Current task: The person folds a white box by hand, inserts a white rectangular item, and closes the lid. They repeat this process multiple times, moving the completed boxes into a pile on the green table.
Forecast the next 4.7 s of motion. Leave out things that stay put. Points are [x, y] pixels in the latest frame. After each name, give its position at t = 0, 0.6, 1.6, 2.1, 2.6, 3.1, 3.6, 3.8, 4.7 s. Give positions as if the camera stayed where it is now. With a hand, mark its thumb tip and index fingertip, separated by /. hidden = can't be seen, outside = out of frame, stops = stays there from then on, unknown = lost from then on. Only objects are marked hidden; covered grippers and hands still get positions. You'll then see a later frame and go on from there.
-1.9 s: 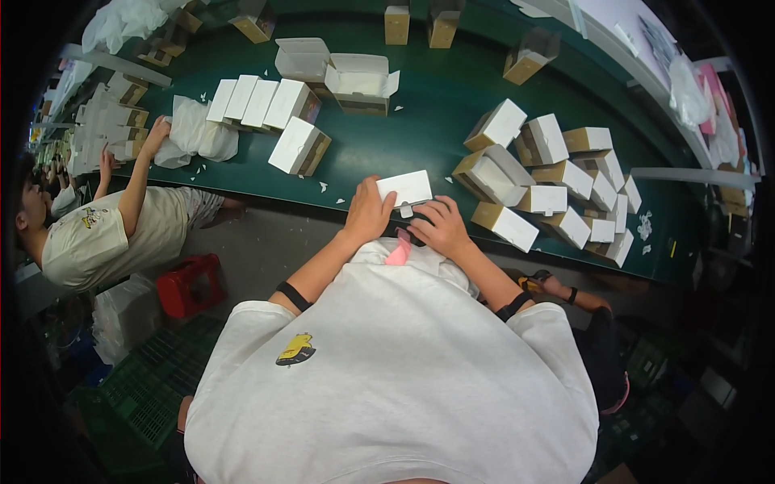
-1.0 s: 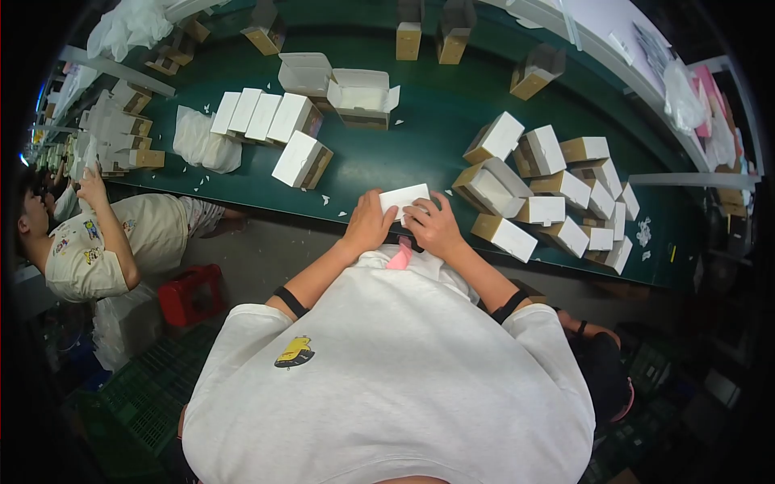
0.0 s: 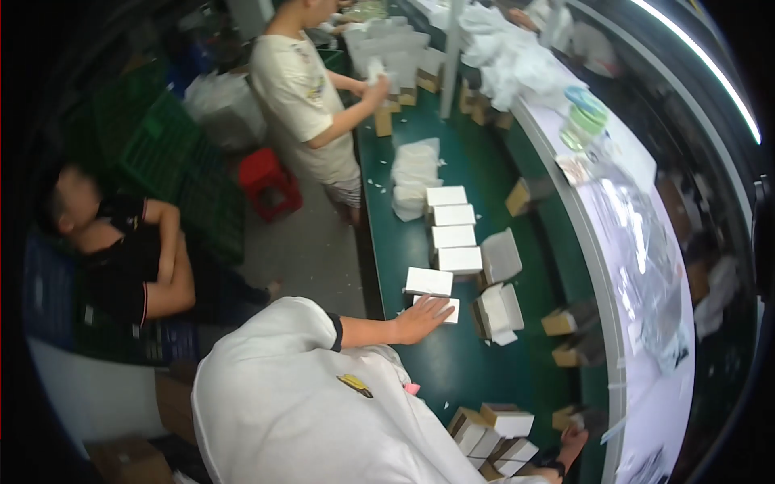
white and brown carton: [569, 419] [536, 394] [427, 378] [428, 377] [433, 379] [429, 380] [433, 381] stops
left hand: [429, 327]/[450, 308] [461, 338]/[475, 325] [417, 363]/[438, 365] [411, 367]/[439, 364] [411, 372]/[440, 366] [408, 376]/[439, 362] [408, 375]/[437, 362] [407, 375]/[435, 366] [413, 382]/[418, 381]
right hand: [587, 426]/[580, 423] [528, 423]/[524, 425] [426, 389]/[446, 379] [418, 390]/[435, 376] [424, 393]/[435, 378] [422, 396]/[437, 380] [427, 393]/[448, 379] [427, 392]/[448, 377] unknown

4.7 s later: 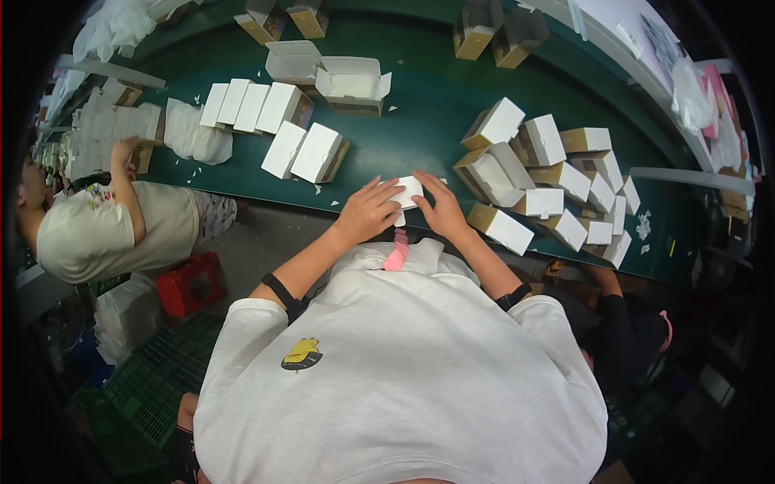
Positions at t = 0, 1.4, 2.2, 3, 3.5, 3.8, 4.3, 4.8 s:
white and brown carton: [404, 194] [399, 205] [405, 203] [401, 201] [378, 168] [366, 156] [358, 156] [359, 154]
white and brown carton: [476, 31] [476, 31] [476, 31] [476, 31] [476, 31] [476, 31] [476, 31] [586, 4]
left hand: [395, 212]/[395, 206] [395, 216]/[401, 182] [391, 222]/[402, 183] [395, 223]/[408, 204] [377, 196]/[377, 169] [359, 182]/[353, 153] [352, 188]/[341, 155] [352, 181]/[341, 149]

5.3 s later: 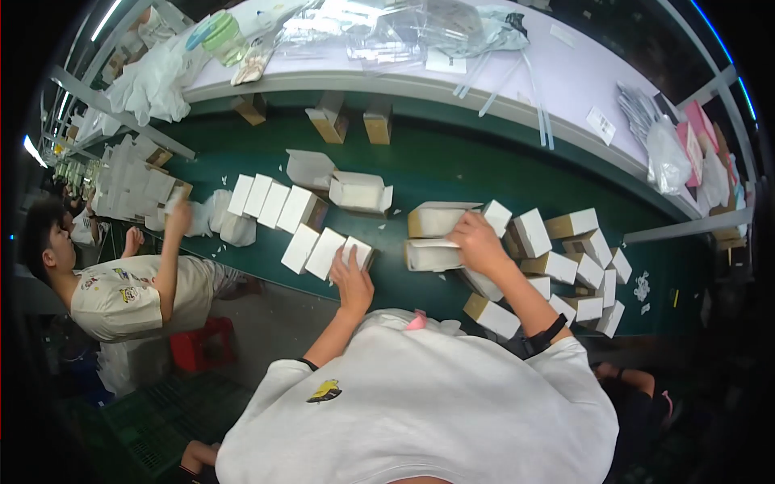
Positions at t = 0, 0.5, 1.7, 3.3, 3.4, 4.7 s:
white and brown carton: [434, 254] [409, 299] stops
white and brown carton: [441, 220] [415, 269] stops
left hand: [366, 270]/[355, 249] [384, 297]/[388, 282] [398, 313]/[408, 291] [390, 311]/[404, 302] [390, 312]/[404, 303] [407, 309]/[404, 284]
right hand: [460, 245]/[450, 239] [443, 300]/[447, 290] [430, 311]/[416, 297] [430, 316]/[412, 306] [430, 317]/[412, 307] [416, 317]/[412, 311]

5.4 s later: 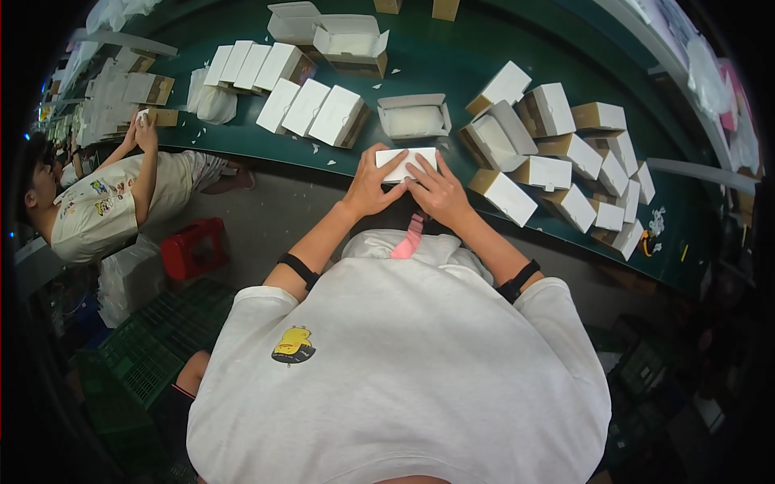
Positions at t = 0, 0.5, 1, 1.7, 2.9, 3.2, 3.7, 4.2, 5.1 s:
left hand: [405, 185]/[407, 153] [404, 182]/[411, 154] [411, 176]/[414, 152] [411, 172]/[418, 156] [404, 186]/[374, 154] [403, 189]/[381, 159] [399, 188]/[377, 161] [400, 184]/[378, 155] [406, 183]/[418, 163]
right hand: [414, 189]/[410, 181] [417, 185]/[414, 177] [424, 180]/[419, 173] [425, 177]/[422, 172] [410, 194]/[432, 155] [408, 196]/[426, 159] [409, 195]/[427, 158] [412, 195]/[420, 155] [417, 186]/[427, 148]

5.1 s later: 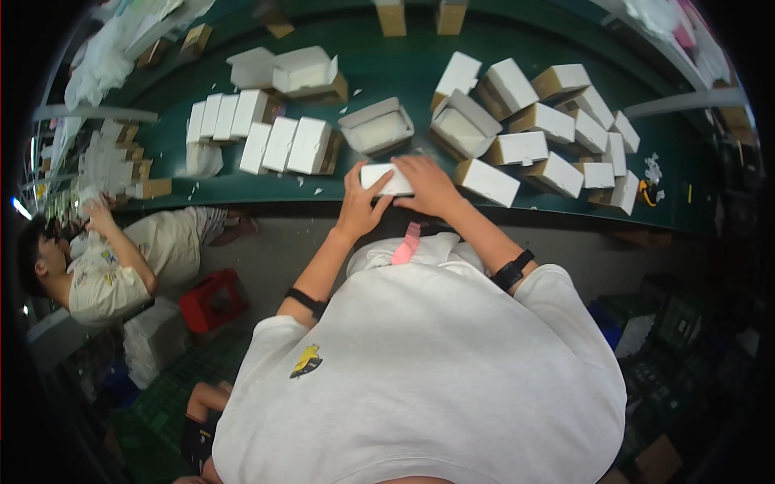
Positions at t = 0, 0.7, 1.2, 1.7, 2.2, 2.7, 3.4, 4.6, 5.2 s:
white and brown carton: [387, 179] [500, 182] [516, 164] stops
white and brown carton: [489, 183] [535, 198] [541, 186] [538, 180] [551, 185] stops
white and brown carton: [451, 18] [451, 18] [455, 11] [453, 42] [536, 72] [490, 167] [494, 203] [495, 194] [492, 190]
left hand: [386, 194]/[391, 172] [471, 189]/[498, 155] [464, 25]/outside [453, 17]/[454, 5] [572, 119]/[577, 108] [466, 154]/[469, 140] [478, 207]/[505, 180] [471, 202]/[502, 171] [501, 204]/[510, 164]
right hand: [397, 195]/[397, 155] [531, 216]/[546, 189] [536, 193]/[560, 174] [530, 172]/[543, 158] [514, 119]/[550, 91] [528, 190]/[515, 146] [514, 212]/[512, 180] [518, 222]/[509, 191] [510, 215]/[511, 190]

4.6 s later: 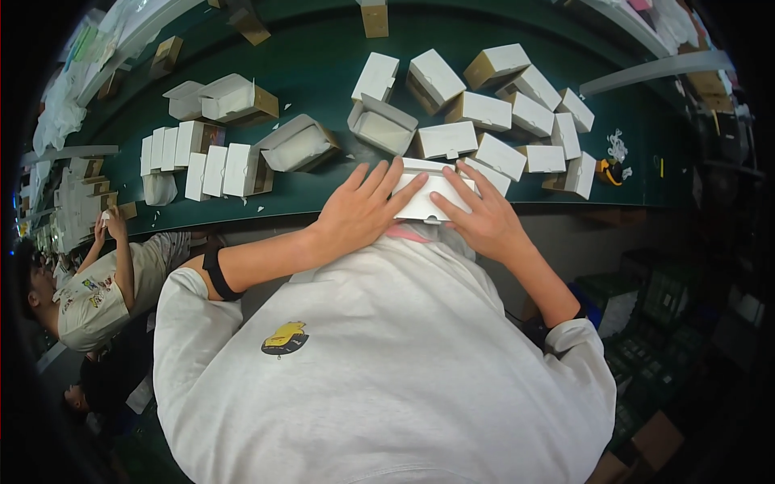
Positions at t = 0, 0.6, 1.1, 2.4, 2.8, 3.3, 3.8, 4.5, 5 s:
left hand: [395, 209]/[422, 174] [424, 209]/[430, 166] [420, 217]/[430, 166] [420, 223]/[443, 198] [425, 223]/[443, 199] [424, 226]/[440, 196] [424, 230]/[441, 194] [426, 225]/[441, 194] [428, 217]/[443, 193]
right hand: [449, 225]/[430, 195] [438, 219]/[432, 193] [426, 230]/[430, 226] [430, 226]/[430, 218] [433, 224]/[432, 215] [429, 229]/[432, 217] [425, 230]/[432, 217] [430, 227]/[431, 215] [435, 217]/[434, 213]

